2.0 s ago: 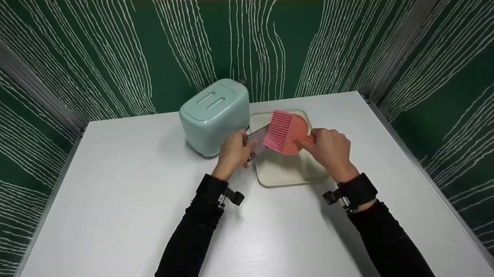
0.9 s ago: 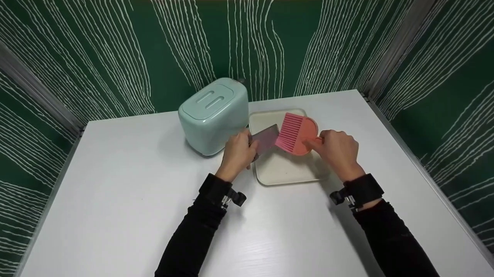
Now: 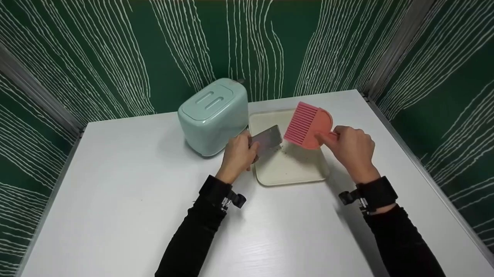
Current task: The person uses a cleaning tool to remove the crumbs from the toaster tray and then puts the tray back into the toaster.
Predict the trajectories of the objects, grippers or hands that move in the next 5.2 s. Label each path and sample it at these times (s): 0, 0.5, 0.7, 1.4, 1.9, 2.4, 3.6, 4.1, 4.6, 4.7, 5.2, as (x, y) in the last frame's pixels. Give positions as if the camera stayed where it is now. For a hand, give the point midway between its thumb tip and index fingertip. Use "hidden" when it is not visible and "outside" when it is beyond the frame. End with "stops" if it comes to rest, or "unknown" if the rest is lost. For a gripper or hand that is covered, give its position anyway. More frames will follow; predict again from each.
pink hand brush: (313, 129) (297, 153) (293, 157) (295, 148) (299, 147) (302, 152) (295, 164) (287, 169) (297, 162) (298, 161) (304, 157)
right hand: (336, 139) (323, 157) (319, 159) (319, 153) (321, 155) (323, 158) (321, 168) (313, 170) (321, 165) (322, 164) (324, 162)

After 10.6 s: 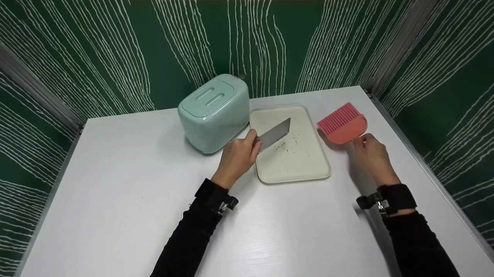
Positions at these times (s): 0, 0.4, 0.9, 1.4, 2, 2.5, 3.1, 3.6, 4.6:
metal crumb tray: (272, 135) (273, 136) (271, 136) (271, 136) (271, 136) (268, 135) (248, 133) (221, 135) (175, 151)
pink hand brush: (346, 128) (349, 132) (350, 136) (350, 137) (349, 138) (348, 137) (343, 139) stops
left hand: (268, 140) (268, 141) (266, 141) (266, 142) (266, 142) (262, 141) (245, 140) (217, 143) (171, 160)
right hand: (366, 139) (371, 141) (368, 149) (370, 148) (369, 149) (369, 143) (355, 128) (328, 112) (242, 103)

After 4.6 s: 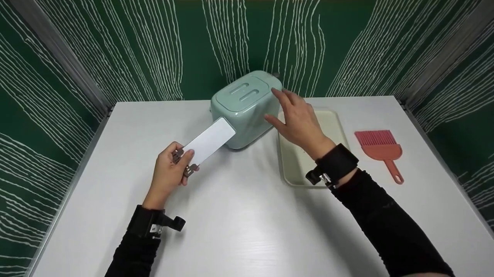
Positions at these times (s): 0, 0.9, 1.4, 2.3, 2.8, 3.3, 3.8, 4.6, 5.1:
metal crumb tray: (206, 143) (192, 152) (196, 156) (202, 155) (204, 154) (208, 151) (211, 150) stops
left hand: (201, 152) (189, 160) (192, 164) (199, 161) (203, 157) (206, 153) (212, 151) stops
right hand: (279, 102) (234, 108) stops

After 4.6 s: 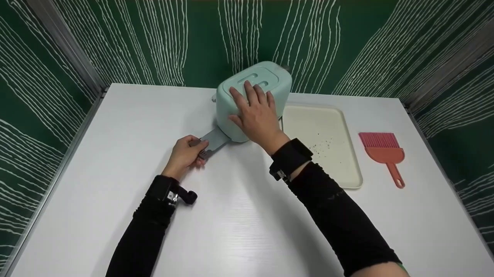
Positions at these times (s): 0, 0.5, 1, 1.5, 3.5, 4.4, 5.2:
metal crumb tray: (214, 141) (215, 140) (216, 139) (216, 138) (221, 136) stops
left hand: (216, 141) (214, 140) (212, 140) (215, 141) (225, 137) (230, 133) (230, 135)

